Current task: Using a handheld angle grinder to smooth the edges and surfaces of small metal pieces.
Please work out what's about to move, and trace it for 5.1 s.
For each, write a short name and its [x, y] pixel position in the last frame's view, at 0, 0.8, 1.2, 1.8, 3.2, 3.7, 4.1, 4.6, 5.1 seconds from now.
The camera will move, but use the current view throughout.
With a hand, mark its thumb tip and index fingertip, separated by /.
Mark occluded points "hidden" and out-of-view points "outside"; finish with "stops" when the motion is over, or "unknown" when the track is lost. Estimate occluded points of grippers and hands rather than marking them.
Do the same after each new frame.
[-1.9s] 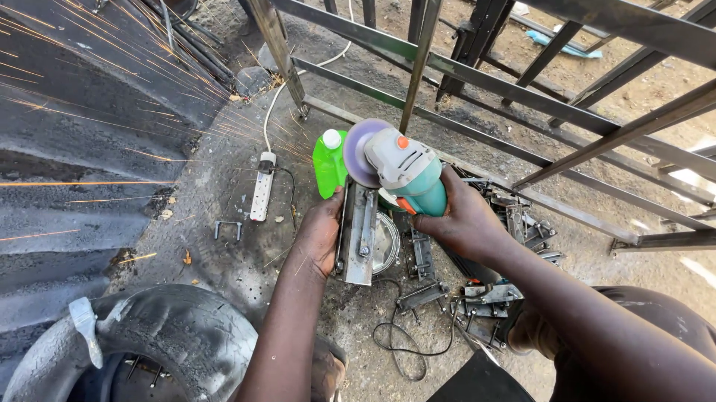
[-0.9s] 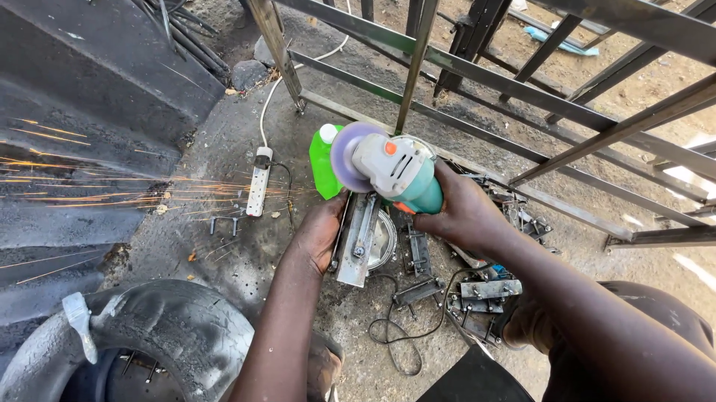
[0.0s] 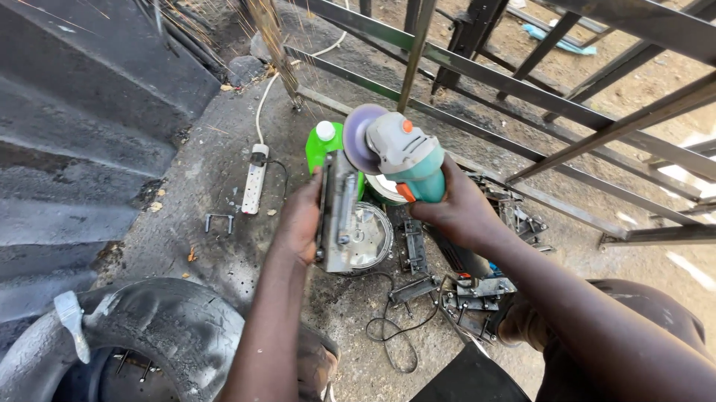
teal angle grinder with purple disc: [416, 170] [393, 215] [384, 242] [385, 247] [401, 200] [393, 213] [393, 226] [398, 210] [429, 166]
flat metal bracket with bolts: [338, 212] [288, 188] [270, 175] [271, 176] [274, 177] [308, 190] [278, 177] [270, 177] [335, 197]
left hand: [320, 172]/[339, 181] [245, 155]/[278, 153] [226, 152]/[257, 146] [230, 152]/[257, 147] [246, 162]/[253, 168] [290, 163]/[293, 170] [250, 162]/[263, 169] [238, 163]/[250, 167] [334, 192]/[337, 175]
right hand: [410, 214]/[419, 170] [401, 258]/[395, 212] [401, 289]/[380, 249] [400, 291]/[377, 249] [405, 243]/[414, 200] [402, 248]/[414, 208] [401, 261]/[409, 221] [407, 248]/[415, 207] [423, 209]/[442, 170]

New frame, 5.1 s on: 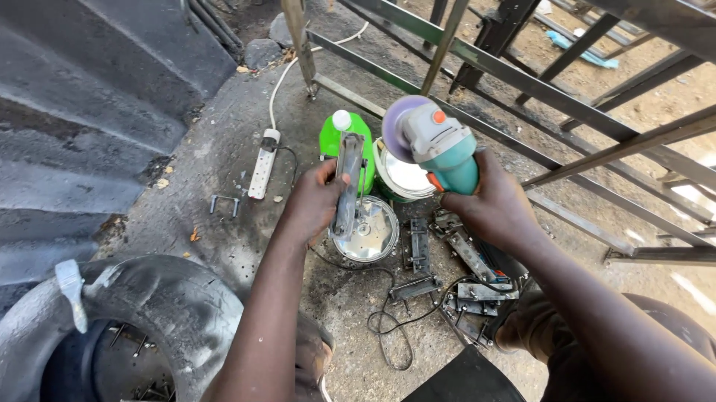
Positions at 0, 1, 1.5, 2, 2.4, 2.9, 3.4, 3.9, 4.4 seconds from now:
teal angle grinder with purple disc: [450, 160] [436, 175] [437, 176] [437, 176] [444, 168] [441, 171] [445, 170] [439, 171] [445, 162]
flat metal bracket with bolts: [349, 184] [359, 198] [351, 197] [354, 219] [355, 212] [348, 202] [354, 194] [356, 199] [354, 191]
left hand: [348, 179]/[352, 162] [362, 190]/[367, 176] [359, 187]/[366, 173] [365, 209]/[371, 195] [366, 201]/[375, 188] [352, 191]/[356, 176] [356, 189]/[364, 174] stops

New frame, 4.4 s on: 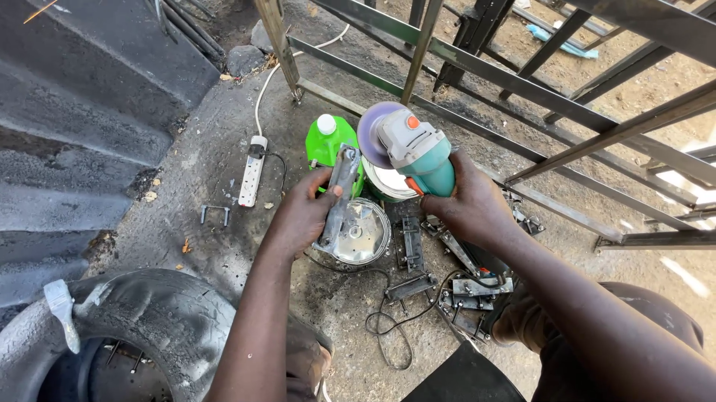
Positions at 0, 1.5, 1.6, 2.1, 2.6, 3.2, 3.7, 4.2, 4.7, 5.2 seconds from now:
teal angle grinder with purple disc: [426, 164] [401, 201] [396, 207] [393, 213] [399, 209] [396, 207] [397, 201] [393, 210] [399, 200] [396, 208]
flat metal bracket with bolts: [338, 198] [278, 166] [277, 163] [275, 160] [266, 164] [257, 159] [272, 160] [255, 156] stops
left hand: [341, 198]/[348, 179] [264, 151]/[264, 164] [267, 150]/[266, 162] [266, 148]/[263, 158] [247, 150]/[248, 160] [235, 146]/[238, 153] [260, 147]/[261, 154] [240, 142]/[240, 154] [234, 148]/[233, 151] [234, 147]/[238, 156]
right hand: [420, 208]/[441, 169] [405, 236]/[413, 194] [399, 242]/[407, 200] [395, 250]/[405, 205] [399, 246]/[409, 204] [394, 244]/[408, 204] [402, 237]/[411, 199] [394, 250]/[399, 208] [400, 237]/[409, 194] [400, 241]/[411, 201]

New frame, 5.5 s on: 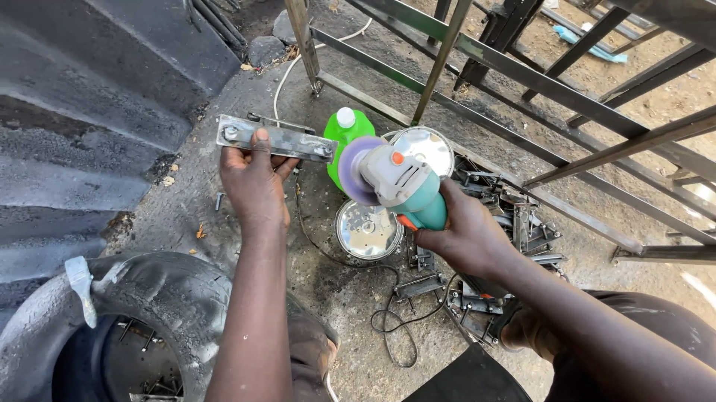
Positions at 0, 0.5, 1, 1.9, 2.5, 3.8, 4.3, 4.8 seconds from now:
flat metal bracket with bolts: [276, 140] [289, 143] [286, 146] [292, 142] [288, 146] [333, 186] [333, 191] [337, 198]
left hand: [255, 131]/[254, 134] [277, 130]/[273, 138] [264, 136]/[264, 138] [279, 131]/[278, 136] [271, 133]/[270, 134] [299, 144]/[317, 154] [305, 148]/[322, 157] [309, 148]/[326, 155]
right hand: [416, 240]/[425, 198] [412, 238]/[425, 199] [418, 233]/[431, 195] [416, 237]/[427, 195] [419, 234]/[429, 196] [414, 235]/[420, 180] stops

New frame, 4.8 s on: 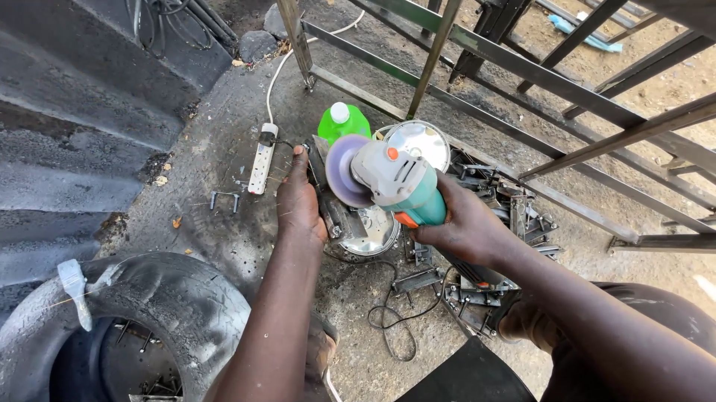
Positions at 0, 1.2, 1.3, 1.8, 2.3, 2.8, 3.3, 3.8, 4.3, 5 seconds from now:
teal angle grinder with purple disc: [417, 198] [416, 197] [414, 200] [411, 210] [409, 214] [424, 203] [425, 205] [423, 201] [416, 207] [418, 209]
flat metal bracket with bolts: [332, 195] [324, 191] [314, 184] [288, 168] [291, 167] [323, 181] [324, 182] [317, 175] stops
left hand: [302, 146]/[320, 152] [290, 148]/[310, 158] [278, 145]/[300, 155] [248, 125]/[273, 136] [246, 128]/[278, 135] [295, 131]/[318, 146] [293, 132]/[313, 147] [287, 129]/[311, 138] [274, 132]/[300, 145] [289, 127]/[308, 141]
right hand: [414, 237]/[412, 181] [413, 242]/[408, 192] [414, 246]/[407, 199] [408, 255]/[402, 208] [412, 257]/[400, 207] [420, 240]/[411, 200] [421, 247]/[407, 208] [419, 242]/[408, 207] [414, 254]/[399, 220] [415, 247]/[404, 204]

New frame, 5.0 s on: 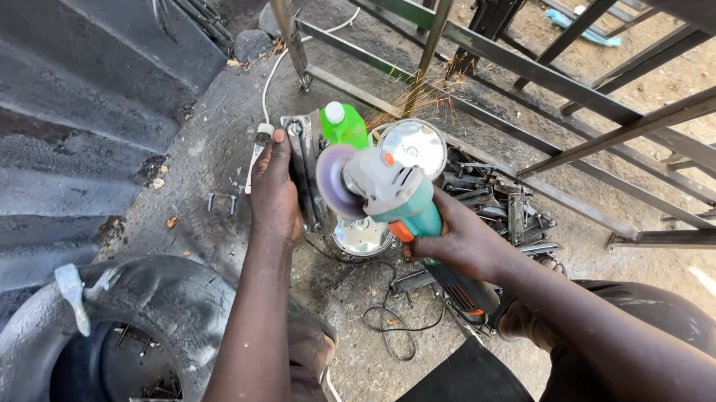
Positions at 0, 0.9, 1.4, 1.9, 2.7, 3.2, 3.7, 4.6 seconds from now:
teal angle grinder with purple disc: [412, 209] [412, 209] [404, 212] [402, 210] [406, 207] [411, 196] [421, 189] [424, 207]
flat metal bracket with bolts: [304, 174] [298, 170] [282, 165] [285, 167] [298, 177] [307, 168] [252, 169] hidden
left hand: [278, 128]/[299, 142] [264, 130]/[288, 135] [238, 136]/[263, 137] [245, 131]/[266, 136] [252, 147]/[276, 150] [251, 145]/[277, 152] [225, 150]/[226, 150] [117, 330]/[122, 328]
right hand: [408, 247]/[398, 204] [412, 252]/[400, 210] [400, 253]/[399, 199] [397, 252]/[402, 204] [403, 241]/[412, 198] [403, 236]/[411, 186] [401, 227]/[413, 188] [417, 220]/[416, 202]

